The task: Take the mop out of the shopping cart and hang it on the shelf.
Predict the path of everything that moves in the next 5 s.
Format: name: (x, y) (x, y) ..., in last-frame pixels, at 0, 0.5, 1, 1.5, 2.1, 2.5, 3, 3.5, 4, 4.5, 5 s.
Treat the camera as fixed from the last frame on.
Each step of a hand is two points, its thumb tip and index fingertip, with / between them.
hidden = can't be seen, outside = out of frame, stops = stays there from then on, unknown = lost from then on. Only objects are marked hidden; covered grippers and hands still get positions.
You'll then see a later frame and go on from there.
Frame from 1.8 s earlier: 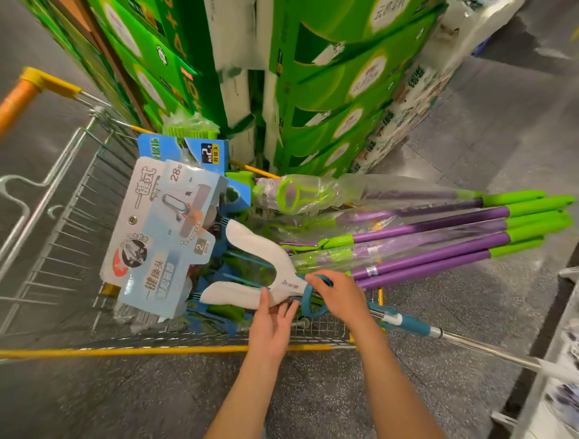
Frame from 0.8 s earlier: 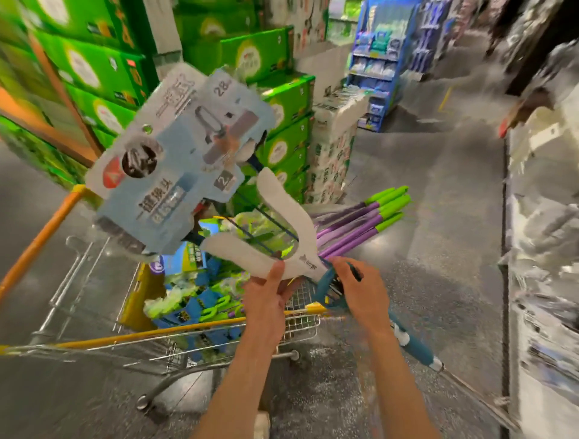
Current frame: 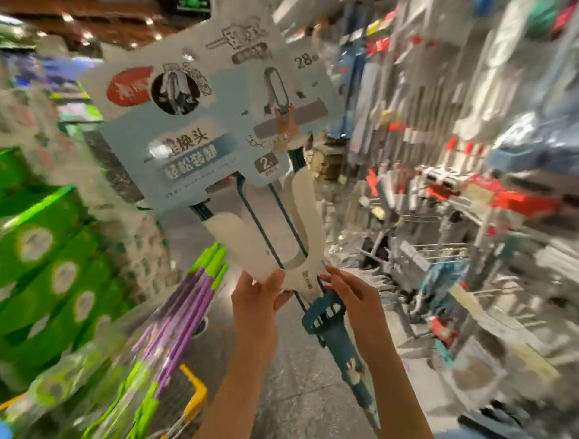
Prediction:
teal and white sponge mop: (324, 315) (429, 341) outside hidden hidden hidden hidden hidden hidden hidden hidden
left hand: (279, 273)/(271, 259) (415, 249)/(403, 225) outside unknown
right hand: (329, 278)/(323, 269) (484, 258)/(509, 229) outside unknown

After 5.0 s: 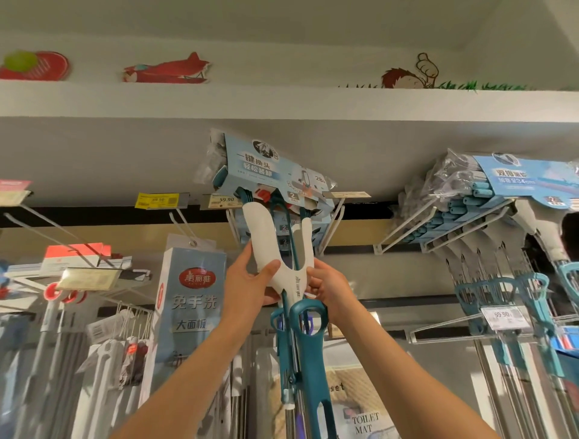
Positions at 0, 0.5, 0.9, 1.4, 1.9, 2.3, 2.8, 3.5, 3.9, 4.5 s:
teal and white sponge mop: (307, 321) (306, 311) (307, 316) (313, 311) (317, 311) (311, 312) (293, 307) (283, 324) (284, 323) (289, 323)
left hand: (279, 263)/(259, 237) (281, 257)/(265, 234) (285, 262)/(264, 237) (292, 261)/(274, 237) (297, 260)/(279, 236) (288, 263)/(281, 248) (273, 260)/(266, 244) (264, 275)/(256, 261) (264, 277)/(262, 275) (269, 280)/(267, 279)
right hand: (306, 272)/(303, 260) (308, 268)/(307, 252) (308, 264)/(302, 264) (314, 263)/(308, 268) (317, 265)/(311, 271) (315, 267)/(312, 273) (304, 269)/(306, 271) (295, 283)/(295, 283) (297, 282)/(296, 276) (303, 279)/(301, 271)

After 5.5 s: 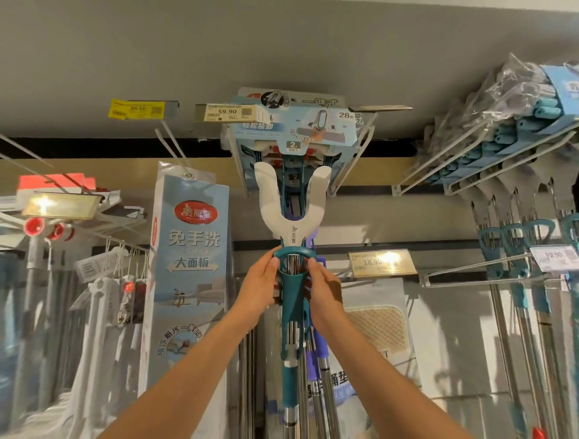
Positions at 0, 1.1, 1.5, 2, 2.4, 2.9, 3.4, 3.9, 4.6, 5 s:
teal and white sponge mop: (293, 266) (304, 263) (305, 264) (305, 264) (305, 264) (305, 264) hidden hidden hidden hidden
left hand: (277, 255)/(286, 245) (288, 262)/(299, 265) (280, 280)/(281, 269) outside/(195, 380) outside unknown
right hand: (308, 259)/(299, 262) (323, 261)/(309, 267) (314, 288)/(317, 270) outside/(286, 380) outside unknown

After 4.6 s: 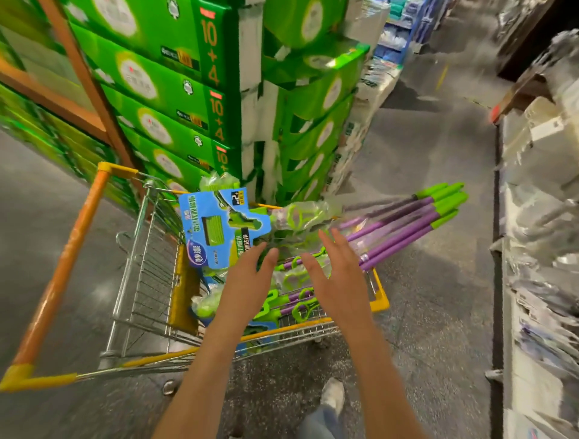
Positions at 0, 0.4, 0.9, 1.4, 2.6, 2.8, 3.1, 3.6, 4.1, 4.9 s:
green and purple sponge mop with blue card: (294, 217) (294, 217) (294, 217) (296, 218) (294, 205) (298, 200) (317, 186) (391, 170) (460, 179) outside
left hand: (275, 247)/(266, 238) (313, 215)/(308, 216) (303, 217)/(311, 223) (281, 212)/(291, 210) (281, 203)/(281, 211) (284, 195)/(282, 207) (301, 190)/(312, 179) (375, 166)/(367, 167) (446, 169)/(442, 177) outside
right hand: (303, 251)/(319, 227) (337, 209)/(339, 193) (333, 204)/(330, 194) (298, 202)/(296, 206) (286, 189)/(308, 197) (290, 184)/(312, 194) (310, 164)/(334, 179) (399, 143)/(411, 171) (473, 154)/(485, 199) outside

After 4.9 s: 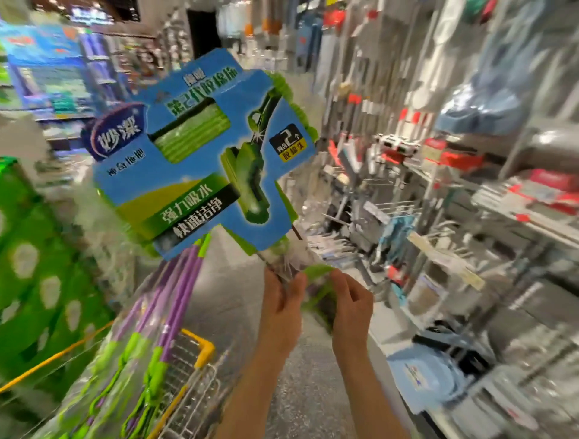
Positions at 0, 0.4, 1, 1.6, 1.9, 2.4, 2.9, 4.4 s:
green and purple sponge mop with blue card: (315, 288) (508, 365) outside outside outside hidden hidden hidden
left hand: (301, 273)/(289, 251) (486, 336)/(475, 305) outside outside outside unknown
right hand: (330, 267)/(317, 280) (524, 348)/(523, 335) outside unknown

